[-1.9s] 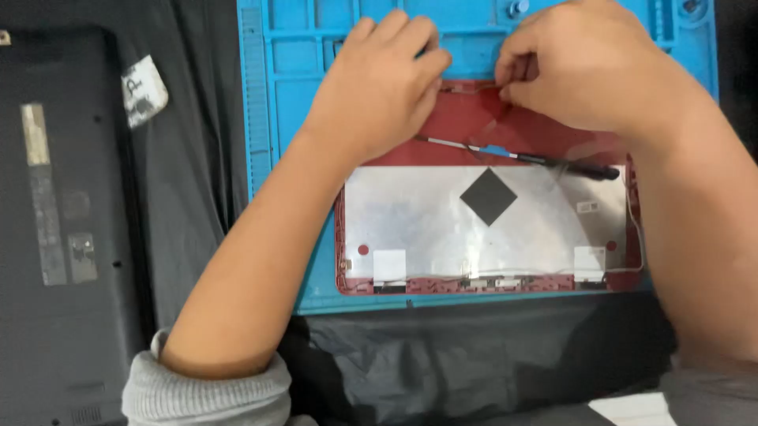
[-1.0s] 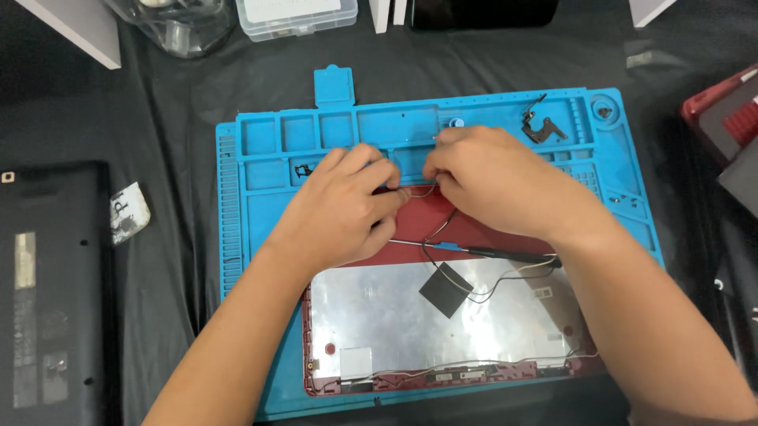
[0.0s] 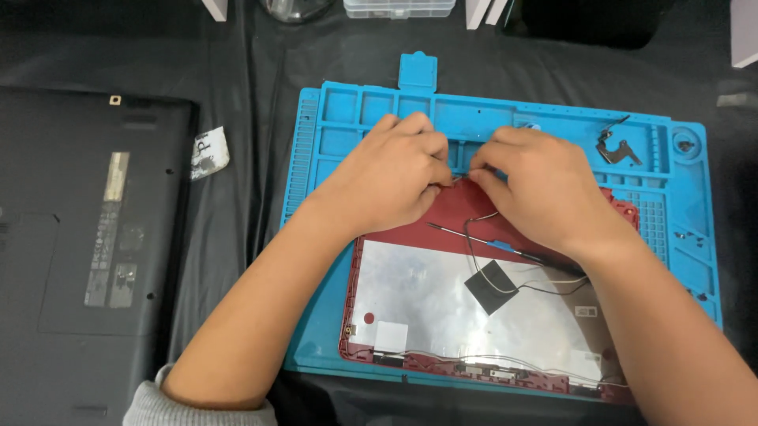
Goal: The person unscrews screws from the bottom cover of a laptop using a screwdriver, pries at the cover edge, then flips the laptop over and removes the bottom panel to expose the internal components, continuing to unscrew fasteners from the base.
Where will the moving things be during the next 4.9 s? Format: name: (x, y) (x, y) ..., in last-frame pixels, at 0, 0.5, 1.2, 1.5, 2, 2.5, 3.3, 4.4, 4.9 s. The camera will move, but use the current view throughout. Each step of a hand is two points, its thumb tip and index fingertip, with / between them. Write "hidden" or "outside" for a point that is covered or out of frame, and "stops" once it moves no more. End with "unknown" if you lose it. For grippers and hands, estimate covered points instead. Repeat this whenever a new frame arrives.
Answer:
black screwdriver with blue cap and blue tape: (519, 252) (519, 252) (519, 252) (519, 252) (519, 252) (519, 252) (519, 252) (536, 226) (579, 216)
thin display cable with black tape patch: (483, 217) (460, 221) (449, 231) (433, 236) (420, 245) (416, 247) (510, 192) (492, 216) (422, 227)
left hand: (430, 190)/(445, 189) (412, 192)/(429, 186) (403, 171)/(418, 153) (413, 155)/(404, 145) (398, 168)/(408, 152) (402, 158)/(407, 149) (406, 154)/(412, 144) (400, 145)/(409, 144) (397, 178)/(416, 148)
right hand: (474, 176)/(479, 174) (465, 187)/(460, 180) (450, 189)/(453, 183) (444, 193)/(453, 185) (444, 182)/(450, 178) (446, 188)/(453, 187) outside (578, 255)/(583, 228) (633, 237)/(626, 201)

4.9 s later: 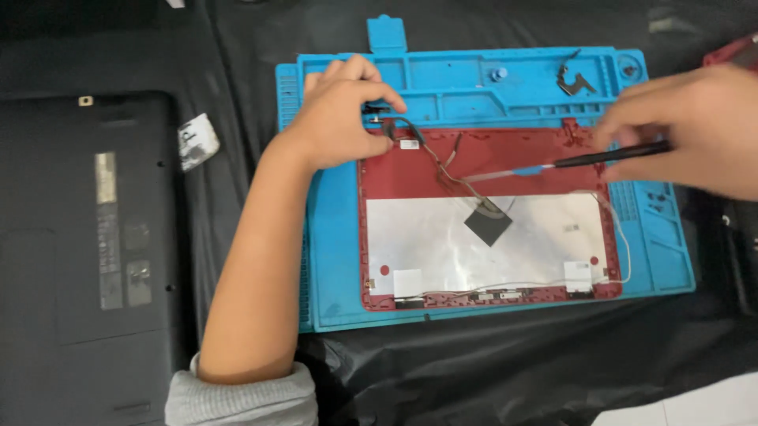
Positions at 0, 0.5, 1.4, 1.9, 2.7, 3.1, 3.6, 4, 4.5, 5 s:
black screwdriver with blue cap and blue tape: (563, 163) (533, 140) (457, 81) (449, 85) (453, 83) (445, 86) (446, 88) (450, 83) (449, 88) (421, 100)
left hand: (383, 151)/(398, 117) (379, 142)/(401, 116) (389, 154)/(403, 126) (388, 156)/(399, 131) (385, 154)/(395, 130) stops

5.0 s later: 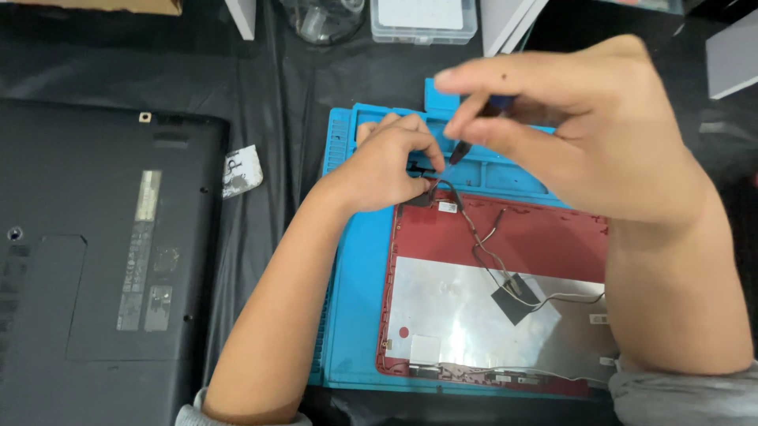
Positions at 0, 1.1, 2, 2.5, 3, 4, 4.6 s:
black screwdriver with blue cap and blue tape: (463, 148) (458, 134) (466, 132) (457, 128) (461, 137) (540, 93) (472, 122)
left hand: (428, 191)/(435, 175) (424, 189)/(432, 175) (421, 193)/(428, 174) (419, 193)/(428, 174) (419, 192)/(425, 175) (408, 185)/(407, 189) (406, 185)/(410, 169)
right hand: (473, 116)/(454, 77) (480, 104)/(460, 54) (488, 98)/(470, 43) (463, 101)/(453, 40) (471, 103)/(445, 50) (615, 43)/(602, 33) (492, 84)/(481, 21)

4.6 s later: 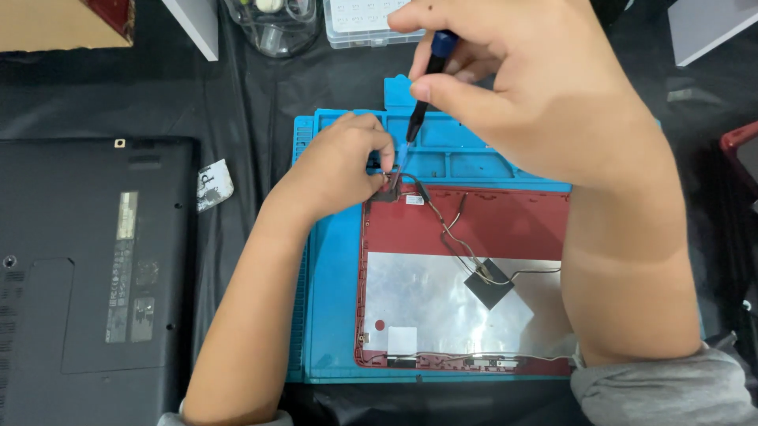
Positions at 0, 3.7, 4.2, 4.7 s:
black screwdriver with blue cap and blue tape: (417, 120) hidden (498, 64) (331, 169)
left hand: (381, 186)/(382, 170) (639, 116)/(660, 98) (331, 167)/(334, 144) (344, 194)/(333, 159)

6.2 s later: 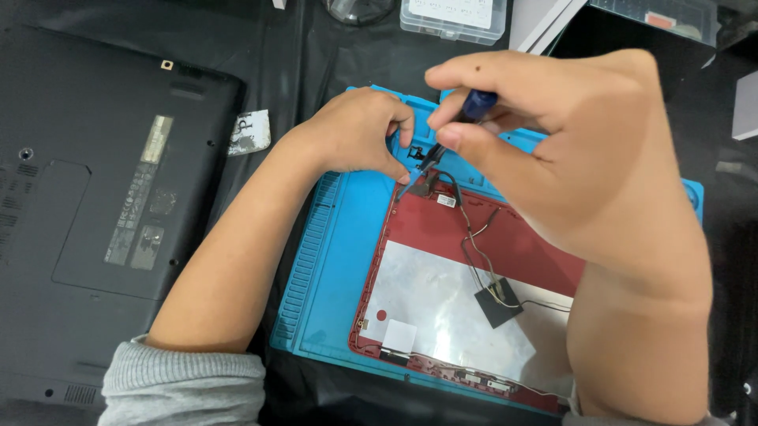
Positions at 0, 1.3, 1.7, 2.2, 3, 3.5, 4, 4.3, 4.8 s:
black screwdriver with blue cap and blue tape: (432, 156) (422, 148) (415, 153) (415, 155) (417, 150) (411, 156) (421, 138) (413, 145) (415, 144)
right hand: (449, 130)/(443, 80) (404, 119)/(451, 96) (404, 123)/(414, 79) (417, 124)/(407, 79) (431, 117)/(416, 69) (419, 131)/(410, 79) (457, 112)/(428, 64) (433, 114)/(420, 54) (432, 117)/(418, 58)

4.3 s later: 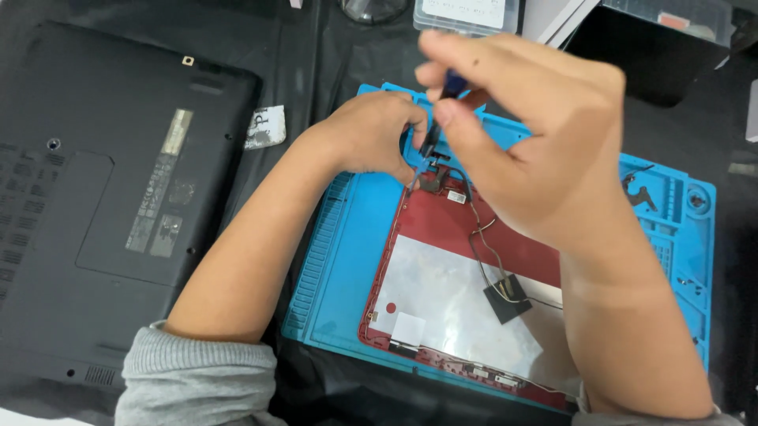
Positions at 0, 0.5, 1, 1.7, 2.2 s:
black screwdriver with blue cap and blue tape: (431, 138) (432, 138) (428, 141) (601, 72) hidden
left hand: (410, 187)/(407, 145) (408, 187)/(409, 145) (409, 188)/(409, 146) (471, 185)/(479, 163) (591, 150)/(599, 137)
right hand: (452, 108)/(442, 47) (451, 112)/(439, 51) (430, 110)/(425, 45) (687, 2)/(656, 14) outside

